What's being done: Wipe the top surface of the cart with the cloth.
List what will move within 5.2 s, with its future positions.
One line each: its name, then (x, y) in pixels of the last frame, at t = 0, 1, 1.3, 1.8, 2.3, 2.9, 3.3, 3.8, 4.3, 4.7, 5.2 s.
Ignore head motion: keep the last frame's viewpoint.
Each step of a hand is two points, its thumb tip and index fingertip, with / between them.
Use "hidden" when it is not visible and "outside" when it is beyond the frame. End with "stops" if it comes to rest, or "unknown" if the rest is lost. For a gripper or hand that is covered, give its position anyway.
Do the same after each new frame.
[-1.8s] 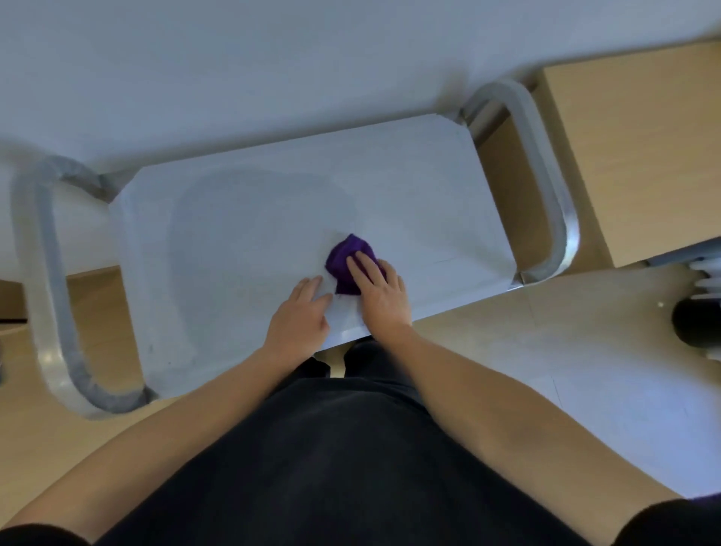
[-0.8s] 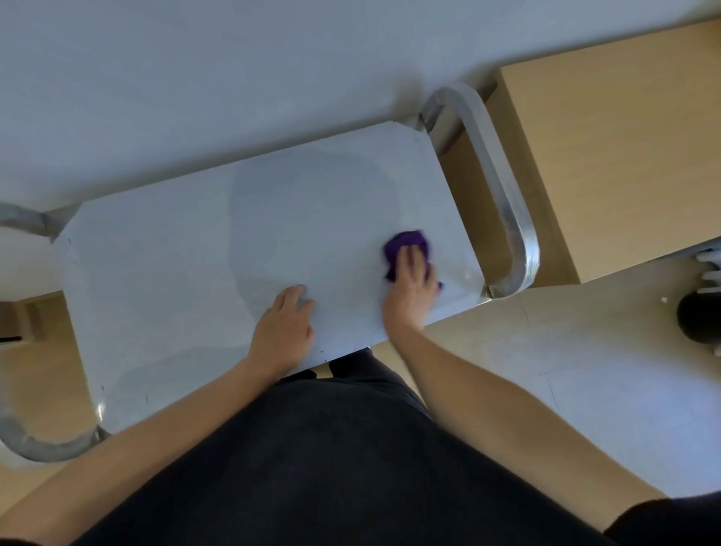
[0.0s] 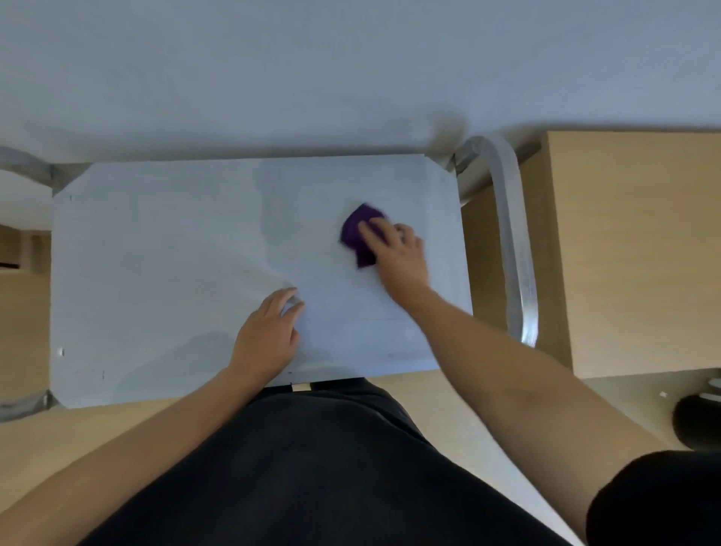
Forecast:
purple cloth: (366, 234) (292, 239) (385, 223) (347, 293) (185, 335) (146, 295) (106, 293) (110, 240) (298, 230) (244, 329) (261, 344)
left hand: (287, 331)/(296, 309) (287, 332)/(292, 310) (261, 354)/(270, 324) (194, 385)/(211, 353) (110, 419)/(132, 383) (100, 416)/(125, 381) (105, 379)/(122, 345) (100, 379)/(120, 346) (154, 366)/(169, 338) (182, 360)/(196, 331) (246, 336)/(229, 314)
right hand: (387, 257)/(371, 225) (306, 263)/(280, 235) (396, 251)/(389, 212) (359, 326)/(351, 288) (215, 355)/(191, 326) (172, 312)/(153, 287) (127, 317)/(99, 281) (121, 260)/(108, 229) (298, 259)/(308, 219) (267, 357)/(238, 323) (271, 354)/(288, 322)

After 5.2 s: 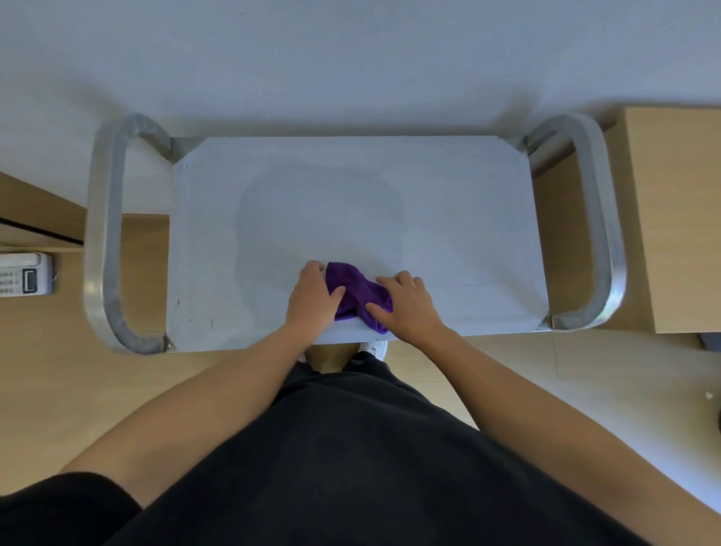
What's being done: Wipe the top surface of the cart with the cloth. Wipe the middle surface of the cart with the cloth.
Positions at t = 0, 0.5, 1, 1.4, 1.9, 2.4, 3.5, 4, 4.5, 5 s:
purple cloth: (356, 296) (353, 295) (336, 249) (327, 285) (315, 287) (308, 343) (287, 414) (283, 304) (242, 301) (253, 302)
left hand: (343, 288)/(326, 269) (335, 284)/(329, 268) (300, 267)/(308, 251) (277, 318)/(285, 305) (247, 326)/(255, 314) (252, 350)/(261, 347) (239, 431)/(246, 421) (249, 339)/(249, 334) stops
right hand: (368, 303)/(379, 278) (355, 299)/(360, 282) (356, 270)/(366, 256) (338, 291)/(345, 272) (307, 308)/(312, 274) (300, 346)/(314, 321) (279, 418)/(291, 392) (281, 309)/(288, 291) (236, 307)/(227, 292) (254, 308)/(246, 295)

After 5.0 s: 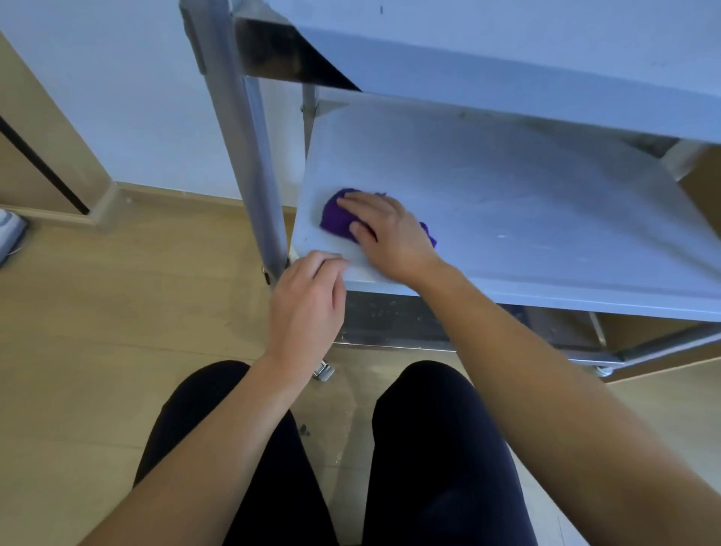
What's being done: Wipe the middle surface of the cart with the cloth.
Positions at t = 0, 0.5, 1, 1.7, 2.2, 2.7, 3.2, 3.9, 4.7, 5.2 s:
purple cloth: (355, 216) (337, 223) (328, 213) (360, 217) (378, 224) (552, 235) (500, 230) (604, 249) (706, 260) (657, 244)
left hand: (334, 269)/(343, 263) (336, 265)/(337, 266) (338, 272)/(339, 269) (343, 268)/(341, 269) (341, 268)/(338, 273) (484, 274)/(480, 268) (484, 279)/(480, 270) (559, 281)/(560, 267) (560, 288)/(563, 273) (560, 288)/(561, 274)
right hand: (356, 224)/(343, 203) (337, 233)/(321, 218) (330, 211)/(316, 195) (366, 221)/(352, 199) (382, 231)/(370, 207) (557, 242)/(553, 220) (501, 242)/(492, 217) (611, 258)/(605, 234) (713, 273)/(713, 246) (663, 257)/(658, 229)

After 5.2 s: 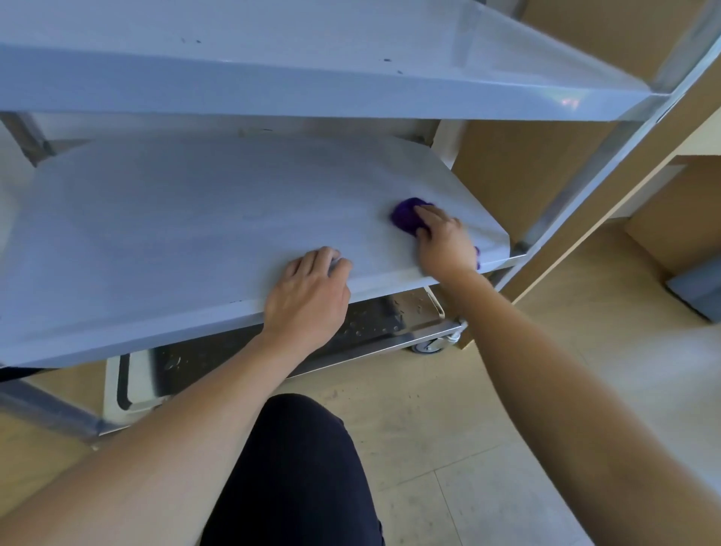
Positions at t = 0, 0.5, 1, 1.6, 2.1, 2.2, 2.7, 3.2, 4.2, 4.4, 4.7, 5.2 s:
purple cloth: (419, 220) (342, 202) (398, 186) (418, 168) (363, 164) (401, 159) (290, 165) (337, 168) (352, 199) (350, 198) (216, 202) (235, 178)
left hand: (333, 283)/(336, 268) (330, 283)/(333, 267) (332, 281)/(337, 268) (330, 280)/(334, 270) (332, 277)/(336, 273) (335, 279)/(339, 274) (330, 281)/(335, 272) (328, 280)/(332, 271) (215, 266)/(233, 258) (153, 273)/(165, 266) (160, 274)/(167, 265) (162, 273)/(171, 270)
right hand: (425, 230)/(417, 206) (346, 211)/(333, 190) (389, 190)/(392, 172) (420, 178)/(415, 158) (374, 171)/(364, 153) (408, 164)/(399, 149) (300, 171)/(285, 157) (340, 176)/(332, 160) (352, 205)/(348, 183) (351, 209)/(349, 184) (220, 216)/(207, 186) (236, 188)/(225, 165)

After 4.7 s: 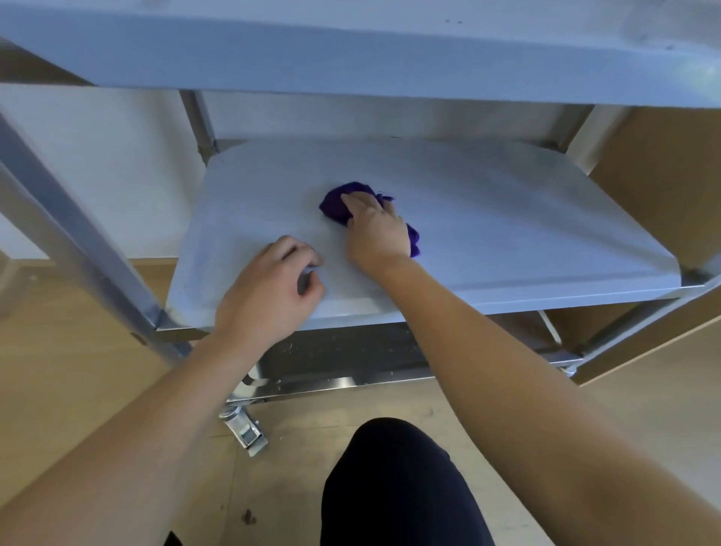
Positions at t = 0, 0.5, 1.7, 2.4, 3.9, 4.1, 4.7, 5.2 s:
purple cloth: (356, 207) (370, 184) (367, 166) (349, 154) (321, 216) (314, 196) (274, 154) (327, 154)
left hand: (312, 275)/(317, 267) (313, 275)/(318, 272) (311, 273)/(316, 271) (309, 268)/(317, 266) (305, 268)/(309, 266) (307, 267)/(312, 264) (305, 263)/(310, 262) (306, 260)/(314, 259)
right hand: (359, 222)/(348, 192) (372, 194)/(361, 171) (373, 180)/(362, 156) (360, 166)/(346, 144) (333, 225)/(310, 203) (324, 203)/(305, 183) (289, 166)/(269, 141) (337, 171)/(322, 148)

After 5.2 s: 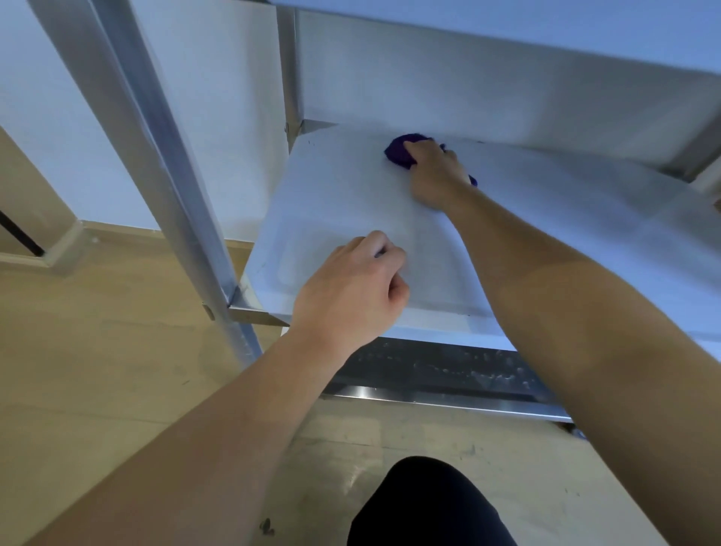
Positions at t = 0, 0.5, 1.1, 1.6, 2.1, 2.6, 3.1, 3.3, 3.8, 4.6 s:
purple cloth: (413, 153) (451, 208) (526, 211) (435, 189) (425, 166) (497, 165) (537, 251) (580, 250) outside (714, 235)
left hand: (390, 271)/(396, 270) (390, 270)/(396, 266) (481, 274)/(478, 267) (466, 276)/(468, 269) (470, 278)/(468, 271) (473, 278)/(472, 265) (472, 279)/(471, 270) (475, 282)/(471, 274) (639, 335)/(615, 331) (617, 320)/(604, 304)
right hand: (422, 172)/(408, 145) (466, 223)/(449, 194) (542, 225)/(530, 194) (455, 201)/(436, 179) (439, 180)/(423, 154) (503, 176)/(497, 150) (554, 271)/(536, 240) (597, 265)/(578, 235) outside outside/(711, 223)

